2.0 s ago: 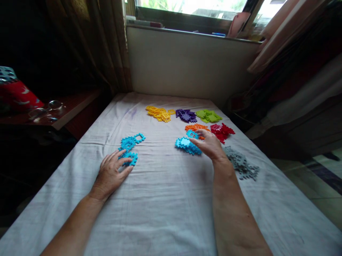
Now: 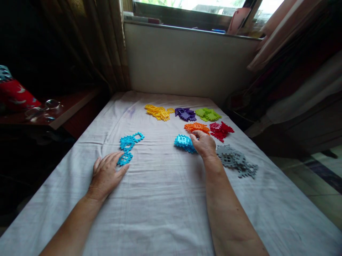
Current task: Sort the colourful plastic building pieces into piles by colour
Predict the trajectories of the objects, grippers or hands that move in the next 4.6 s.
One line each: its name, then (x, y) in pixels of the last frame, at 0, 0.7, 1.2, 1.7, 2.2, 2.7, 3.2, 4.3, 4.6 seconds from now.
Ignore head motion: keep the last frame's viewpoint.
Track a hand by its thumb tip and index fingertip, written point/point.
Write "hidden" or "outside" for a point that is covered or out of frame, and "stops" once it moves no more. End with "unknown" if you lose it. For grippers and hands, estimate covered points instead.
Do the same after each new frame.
blue window building piece: (125, 159) (138, 160) (196, 140) hidden hidden hidden hidden hidden hidden
blue piece with round hole: (127, 142) (127, 142) (127, 142) (127, 142) (145, 143) (184, 140) hidden hidden hidden
solid blue building piece: hidden hidden hidden hidden (127, 141) (127, 141) (129, 140) (183, 138) (183, 138)
left hand: (125, 164)/(124, 154) (138, 169)/(133, 149) (126, 154)/(119, 143) (128, 151)/(120, 143) (145, 150)/(140, 141) (186, 145)/(181, 136) (135, 142)/(128, 134) (157, 139)/(153, 130) (139, 141)/(136, 135)
right hand: (191, 135)/(190, 134) (144, 157)/(142, 155) (200, 135)/(199, 136) (201, 137)/(199, 138) (205, 134)/(201, 136) stops

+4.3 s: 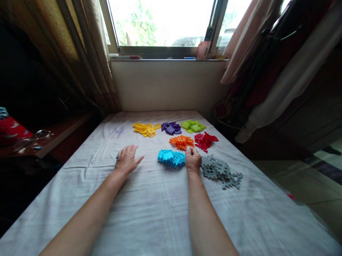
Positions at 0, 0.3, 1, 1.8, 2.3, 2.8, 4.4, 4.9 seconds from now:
blue open frame piece: (124, 157) (124, 157) (154, 156) (154, 156) hidden hidden hidden hidden
pile of blue pieces: (172, 158) (172, 158) (172, 158) (172, 158) (132, 167) (126, 167) stops
pile of grey pieces: (220, 171) (220, 171) (220, 171) (209, 167) (158, 170) stops
pile of red pieces: (205, 141) (205, 141) (205, 141) (205, 141) (205, 141) (200, 143) (183, 161) (177, 154)
pile of orange pieces: (181, 142) (181, 142) (181, 142) (181, 142) (181, 142) (183, 145) (170, 159) (170, 152)
pile of yellow pieces: (146, 129) (146, 129) (146, 129) (146, 129) (146, 129) (146, 129) (142, 131) (134, 138)
pile of purple pieces: (171, 128) (171, 128) (171, 128) (171, 128) (171, 128) (171, 128) (151, 139) (141, 148)
pile of lime green pieces: (193, 127) (193, 127) (193, 127) (193, 127) (193, 127) (193, 127) (160, 135) (146, 133)
left hand: (142, 156)/(138, 148) (125, 160)/(123, 154) (145, 167)/(145, 160) (119, 162)/(122, 160) (117, 162)/(119, 158) (115, 163)/(116, 159) (141, 124)/(138, 127) (139, 131)/(139, 133)
right hand: (189, 146)/(185, 149) (189, 146)/(186, 149) (188, 147)/(185, 149) (216, 158)/(213, 158) (166, 149)/(165, 145) (201, 135)/(200, 138) (162, 121)/(164, 120) (143, 136)/(142, 135)

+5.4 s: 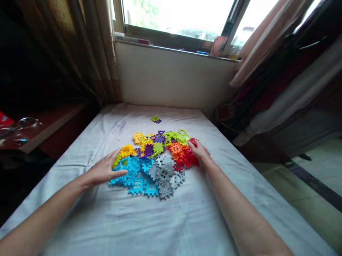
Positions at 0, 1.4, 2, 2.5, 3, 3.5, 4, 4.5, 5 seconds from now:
pile of blue pieces: (134, 176) (146, 167) (151, 183) (151, 183) (151, 183) (151, 183) (151, 183) (151, 183) (155, 188)
pile of grey pieces: (165, 173) (159, 157) (137, 164) (137, 164) (137, 164) (137, 164) (141, 161) hidden hidden
pile of red pieces: hidden (161, 146) (154, 140) (154, 140) (154, 140) (154, 140) (154, 146) (145, 151) (152, 154)
pile of yellow pieces: (130, 148) (121, 144) (121, 135) (121, 135) (121, 135) (121, 135) (115, 138) (112, 142) (112, 142)
pile of lime green pieces: (174, 139) (174, 139) (174, 139) (167, 131) (173, 133) (168, 133) (161, 133) stops
left hand: (128, 170)/(122, 150) (148, 146)/(142, 132) (139, 163)/(136, 156) (118, 155)/(120, 149) (117, 156)/(117, 149) (119, 155)/(118, 147) (137, 160)/(129, 146) (134, 146)/(134, 137) (138, 196)/(142, 169)

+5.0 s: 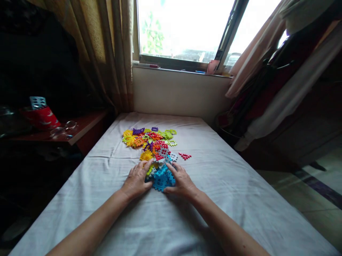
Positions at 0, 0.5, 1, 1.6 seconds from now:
pile of blue pieces: (162, 178) (158, 159) (155, 166) (154, 177)
pile of yellow pieces: (132, 139) (132, 139) (135, 139) (145, 153)
left hand: (150, 182)/(152, 160) (156, 142)/(148, 137) (135, 135)/(127, 134) (149, 136)/(149, 137)
right hand: (166, 192)/(166, 165) (163, 143)/(164, 133) (174, 151)/(179, 145) (154, 141)/(156, 137)

